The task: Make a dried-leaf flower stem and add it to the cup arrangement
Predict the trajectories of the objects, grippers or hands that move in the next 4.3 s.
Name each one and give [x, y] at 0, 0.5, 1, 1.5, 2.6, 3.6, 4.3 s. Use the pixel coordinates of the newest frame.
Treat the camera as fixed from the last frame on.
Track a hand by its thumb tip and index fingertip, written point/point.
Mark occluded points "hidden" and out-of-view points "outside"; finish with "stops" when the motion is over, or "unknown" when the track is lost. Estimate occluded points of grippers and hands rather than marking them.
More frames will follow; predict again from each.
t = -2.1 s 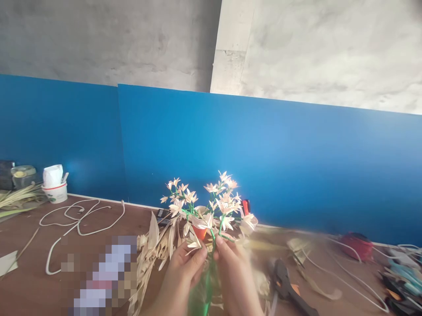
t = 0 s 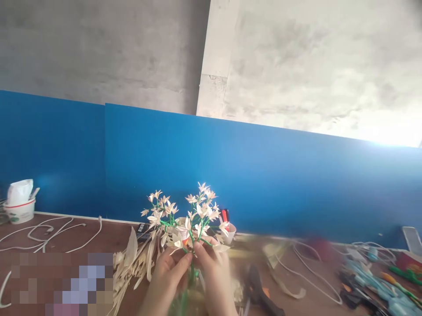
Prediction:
dried-leaf flower stem with green wrapping: [193, 239] [207, 239] [210, 240] [201, 237] [184, 216] [190, 185] [184, 202]
left hand: [197, 248]/[195, 250] [214, 245]/[209, 257] [217, 246]/[209, 254] [205, 254]/[203, 257] [180, 235]/[182, 240] [147, 220]/[143, 231] [148, 222]/[149, 229]
right hand: [195, 241]/[196, 241] [208, 237]/[208, 239] [211, 236]/[211, 237] [204, 237]/[205, 236] [191, 218]/[191, 218] [192, 184]/[193, 193] [187, 202]/[189, 201]

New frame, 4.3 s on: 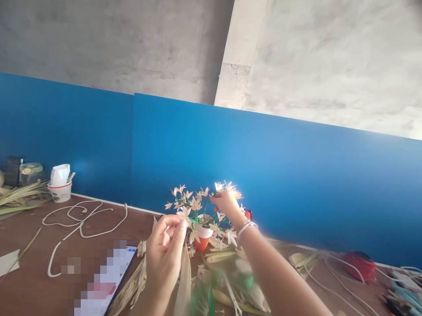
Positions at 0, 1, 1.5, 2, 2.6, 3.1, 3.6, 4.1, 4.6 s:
dried-leaf flower stem with green wrapping: [208, 200] [199, 194] stops
green ribbon roll: [245, 273] [245, 273] [245, 273] [245, 273] [245, 270] [244, 264] [252, 268] [255, 270] [263, 261]
left hand: [185, 221]/[184, 229] [184, 221]/[185, 236] [185, 223]/[188, 219] [233, 259]/[236, 268] [208, 265]/[213, 263] [217, 265]/[217, 262] [246, 290]/[237, 258] [238, 298]/[242, 262] [203, 257]/[208, 256]
right hand: [210, 199]/[212, 199] [223, 191]/[221, 198] [256, 212]/[254, 223] [253, 274]/[255, 282] [258, 272]/[249, 263] [242, 257]/[244, 253] unknown

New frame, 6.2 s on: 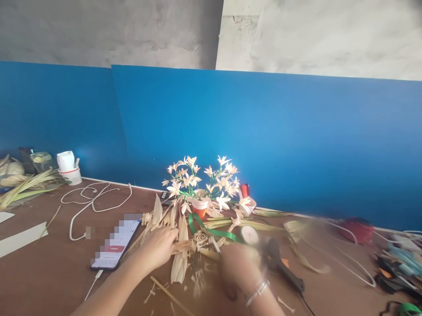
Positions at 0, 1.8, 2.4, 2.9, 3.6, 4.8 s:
dark-handled scissors: [225, 266] [225, 234] [200, 253] [190, 265] [188, 275] [190, 274]
long dried corn husk leaf: [181, 253] [169, 193] [161, 235] [150, 230] [154, 232] [158, 228]
left hand: [173, 248]/[174, 251] [190, 214]/[192, 209] [195, 237]/[195, 231] [176, 225]/[178, 226] [181, 232]/[181, 231] [183, 227]/[181, 241]
right hand: [226, 276]/[220, 266] [225, 256]/[224, 242] [192, 245]/[199, 233] [191, 274]/[195, 266] [183, 276]/[185, 275] [183, 275]/[187, 278]

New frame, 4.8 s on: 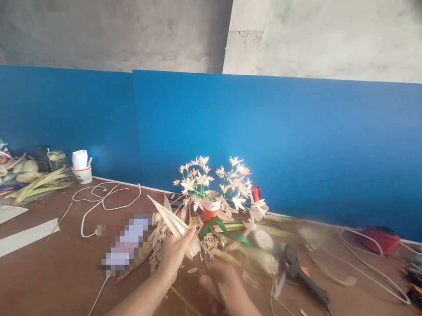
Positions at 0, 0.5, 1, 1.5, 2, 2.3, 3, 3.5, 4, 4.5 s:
long dried corn husk leaf: [175, 225] [184, 223] [186, 226] [188, 228] [190, 227] [190, 227] [192, 228] [190, 229] [188, 230] [187, 231]
left hand: [197, 226]/[194, 242] [202, 224]/[204, 233] [202, 230]/[204, 240] [202, 230]/[206, 243] [203, 235]/[202, 239] [202, 241]/[199, 238] [202, 235]/[200, 234] [195, 240]/[196, 230] [199, 236]/[193, 239] [200, 233]/[192, 242]
right hand: [199, 277]/[201, 282] [211, 267]/[210, 284] [206, 288]/[213, 296] [206, 287]/[208, 297] [207, 289]/[213, 300] [208, 287]/[217, 298] [208, 288]/[216, 297] [209, 284]/[215, 303] [208, 283]/[215, 299] [209, 285]/[211, 298]

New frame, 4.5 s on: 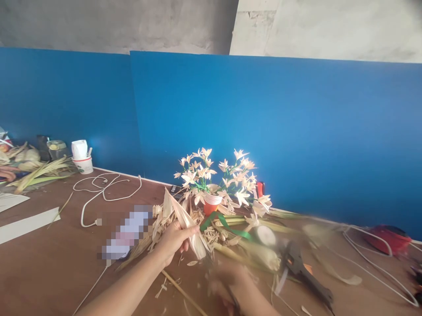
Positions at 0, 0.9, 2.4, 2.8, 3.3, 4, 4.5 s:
dark-handled scissors: [218, 271] [219, 275] [218, 281] [217, 282] [218, 280] [214, 272] [215, 273]
right hand: [209, 280]/[211, 292] [210, 284]/[215, 296] [208, 302]/[212, 300] [208, 297]/[211, 300] [211, 292]/[213, 298] [213, 285]/[213, 293] [215, 284]/[212, 291]

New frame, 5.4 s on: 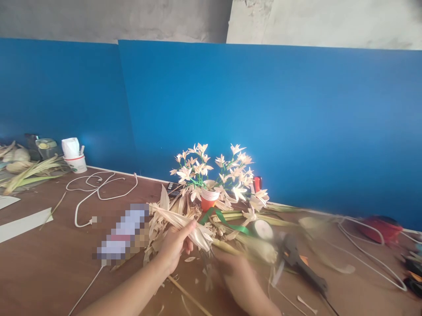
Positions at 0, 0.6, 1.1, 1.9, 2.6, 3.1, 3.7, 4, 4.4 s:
long dried corn husk leaf: [183, 224] [183, 222] [179, 216] [185, 222] [178, 219] stops
left hand: [196, 221]/[198, 231] [195, 219]/[193, 235] [193, 217]/[184, 227] [197, 226]/[192, 231] [191, 215]/[187, 233] [195, 218]/[194, 232] stops
right hand: [211, 273]/[207, 272] [211, 276]/[210, 279] [208, 277]/[213, 291] [212, 283]/[215, 293] [208, 281]/[213, 288] [205, 275]/[212, 287] [205, 272]/[212, 288] [206, 267]/[217, 287] [206, 267]/[215, 286]

